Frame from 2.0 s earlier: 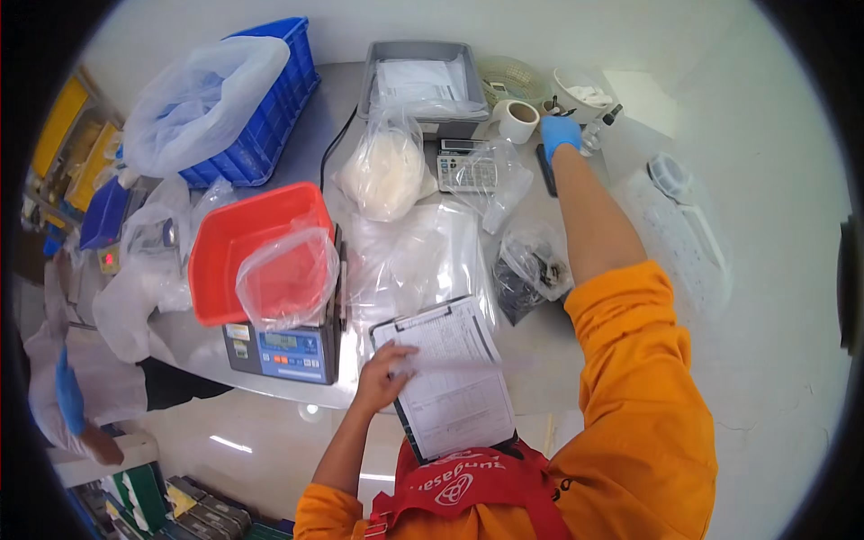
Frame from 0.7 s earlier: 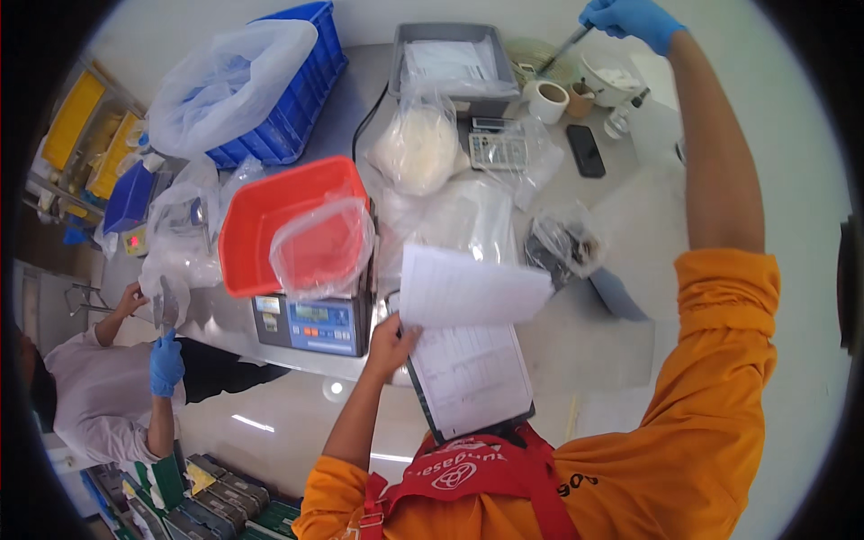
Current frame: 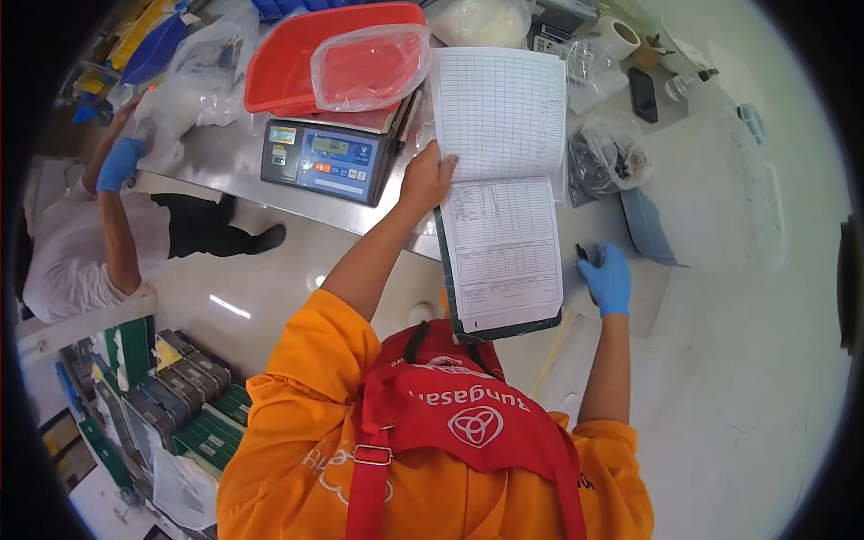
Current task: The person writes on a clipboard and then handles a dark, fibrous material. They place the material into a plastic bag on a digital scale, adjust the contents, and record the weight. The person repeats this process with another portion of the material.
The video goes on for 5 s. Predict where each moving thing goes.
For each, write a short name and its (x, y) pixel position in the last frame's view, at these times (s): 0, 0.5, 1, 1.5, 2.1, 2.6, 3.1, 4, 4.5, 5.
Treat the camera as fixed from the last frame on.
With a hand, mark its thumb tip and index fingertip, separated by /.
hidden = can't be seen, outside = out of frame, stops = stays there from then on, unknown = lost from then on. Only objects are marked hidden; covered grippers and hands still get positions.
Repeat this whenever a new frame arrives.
black pen: (585, 263) (617, 266) (544, 238) (501, 230) (499, 236) (500, 237) (502, 236) (519, 227) (519, 229) (511, 234)
right hand: (591, 259)/(596, 254) (639, 250)/(616, 263) (576, 217)/(541, 231) (477, 222)/(481, 217) (472, 228)/(472, 226) (475, 230)/(474, 227) (476, 230)/(477, 225) (492, 236)/(502, 210) (492, 237)/(501, 213) (481, 229)/(483, 224)

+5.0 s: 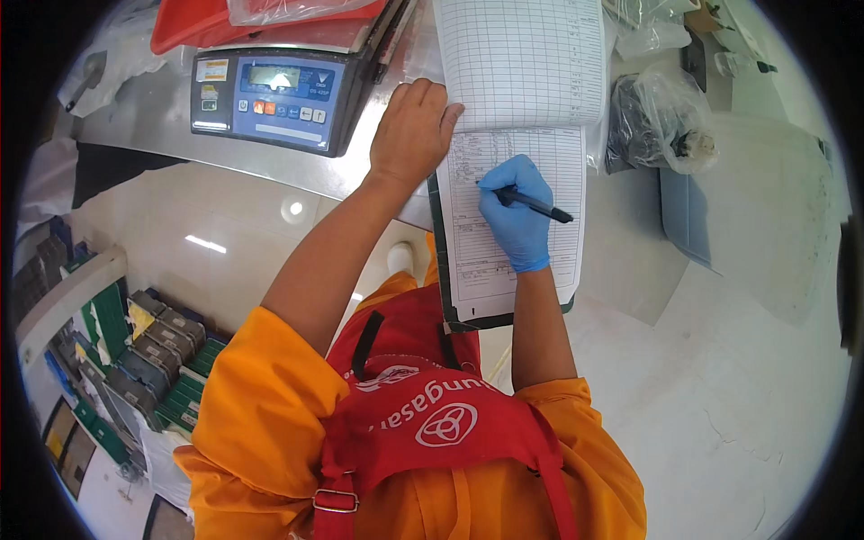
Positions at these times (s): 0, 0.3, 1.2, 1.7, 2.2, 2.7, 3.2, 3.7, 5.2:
black pen: (525, 201) (519, 211) (522, 213) (522, 215) (526, 215) (525, 217) (543, 214) (539, 217) (613, 211)
right hand: (485, 189)/(490, 184) (483, 192)/(485, 189) (488, 193)/(490, 192) (489, 194)/(492, 194) (492, 195)/(495, 194) (493, 192)/(495, 192) (508, 191)/(514, 190) (509, 192)/(515, 190) (582, 184)/(589, 180)

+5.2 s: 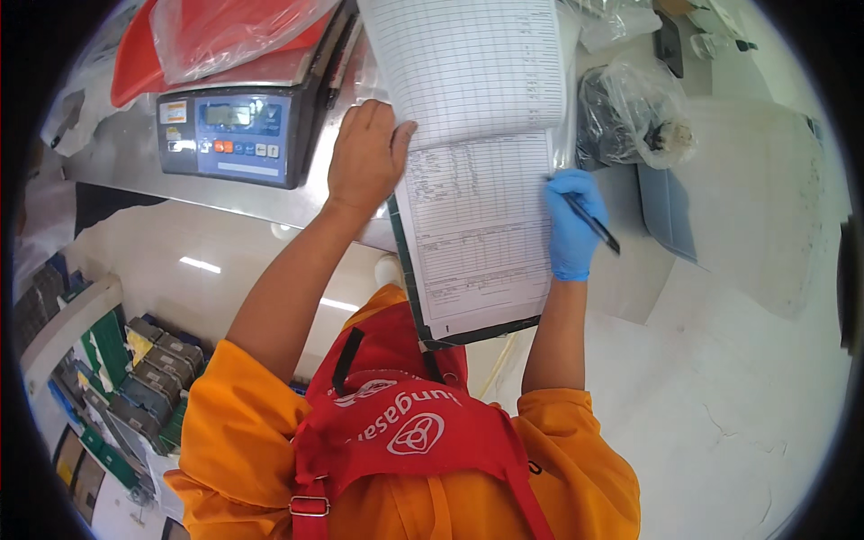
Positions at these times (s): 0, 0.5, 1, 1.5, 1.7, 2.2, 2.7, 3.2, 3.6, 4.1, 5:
black pen: (585, 216) (580, 196) (581, 210) (580, 210) (568, 215) (572, 217) (569, 222) (565, 223) (569, 222) stops
right hand: (550, 189)/(558, 186) (541, 198)/(560, 177) (547, 205)/(569, 193) (542, 199)/(558, 190) (532, 196)/(542, 191) (537, 194)/(542, 194) (533, 197)/(541, 198) (533, 198)/(539, 200) (535, 196)/(542, 199) (535, 198)/(543, 202) (542, 198)/(549, 200)

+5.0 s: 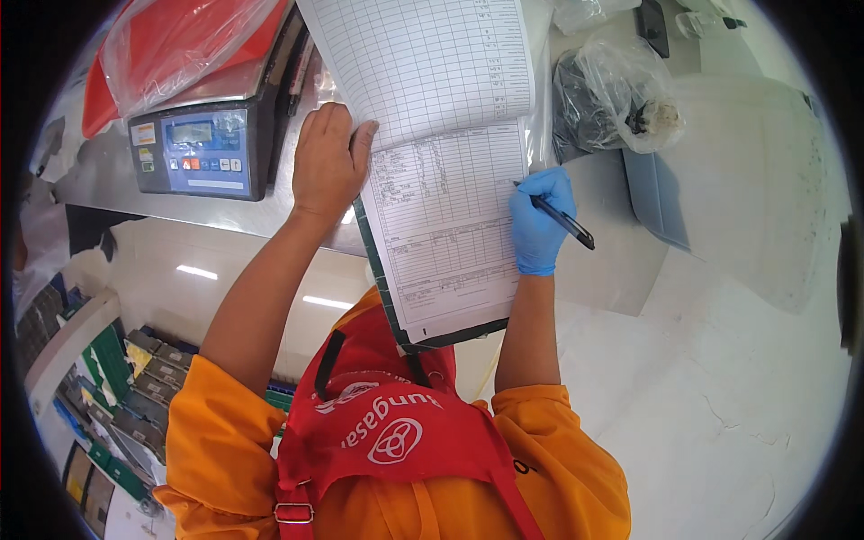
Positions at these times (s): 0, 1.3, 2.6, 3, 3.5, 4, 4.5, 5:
dark green clipboard with paper forms: (444, 215) (446, 217) (437, 208) (436, 208) (436, 209) (434, 209) (436, 202) (436, 196)
black pen: (555, 215) (614, 252) (582, 358) (562, 369) (569, 339) (566, 343) (575, 347) (522, 340)
left hand: (370, 126)/(350, 126) (370, 124)/(353, 123) (372, 118)/(354, 118) (373, 117)/(355, 117) (372, 116)/(354, 116) (372, 116)/(354, 116) (372, 114)/(355, 112) (372, 104)/(357, 96)
right hand: (520, 190)/(527, 192) (591, 241)/(605, 229) (527, 374)/(574, 299) (497, 364)/(546, 318) (498, 359)/(555, 304) (504, 359)/(569, 305) (522, 364)/(590, 329) (501, 387)/(601, 285)

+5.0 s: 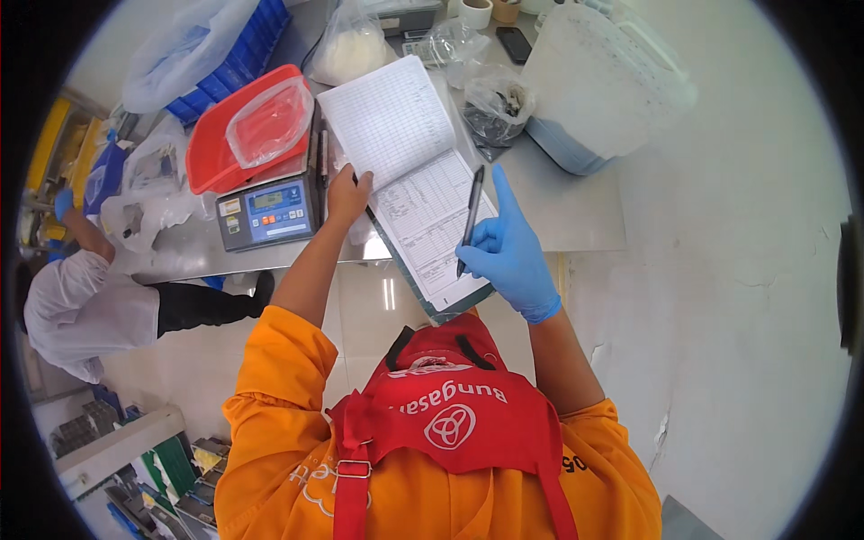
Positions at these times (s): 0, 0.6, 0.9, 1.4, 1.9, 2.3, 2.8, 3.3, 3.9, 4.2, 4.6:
black pen: (470, 220) (515, 240) (570, 268) (583, 282) (432, 205) (426, 223) (428, 223) (430, 224) (431, 222) (432, 223) (455, 208)
left hand: (370, 174)/(359, 174) (377, 186)/(371, 180) (374, 181)/(365, 181) (376, 184)/(366, 188) (375, 189)/(366, 192) stops
right hand: (470, 250)/(501, 177) (492, 259)/(503, 209) (566, 256)/(550, 254) (582, 257)/(568, 262) (409, 220)/(410, 214) (404, 226)/(404, 222) (407, 226)/(405, 222) (408, 227)/(407, 223) (409, 226)/(408, 222) (408, 225)/(408, 222) (429, 210)/(430, 206)

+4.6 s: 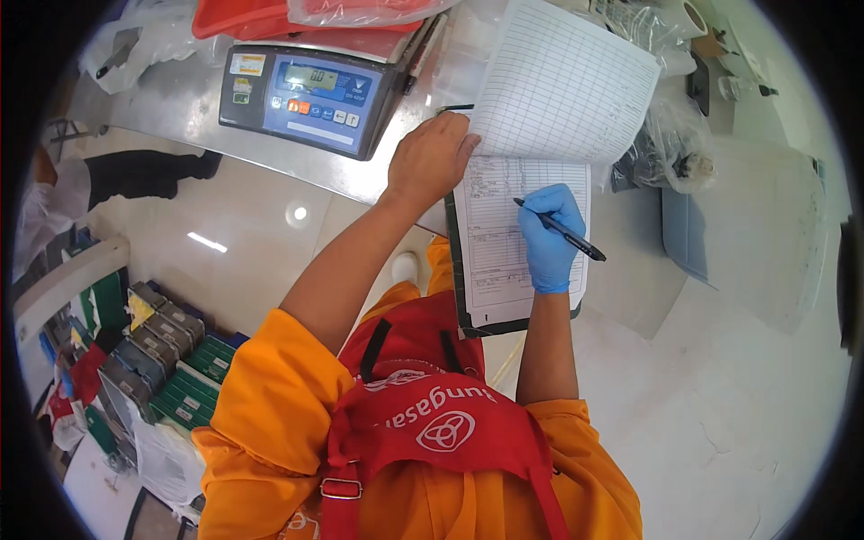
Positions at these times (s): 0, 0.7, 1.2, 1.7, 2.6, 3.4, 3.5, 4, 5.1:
black pen: (560, 229) (634, 335) (625, 354) (584, 243) (545, 219) (572, 217) (574, 218) (555, 220) (527, 215)
right hand: (527, 205)/(534, 207) (623, 311)/(630, 308) (609, 333)/(617, 331) (554, 226)/(562, 224) (515, 202)/(523, 200) (534, 199)/(543, 201) (538, 199)/(546, 202) (528, 201)/(535, 200) (497, 198)/(502, 197)

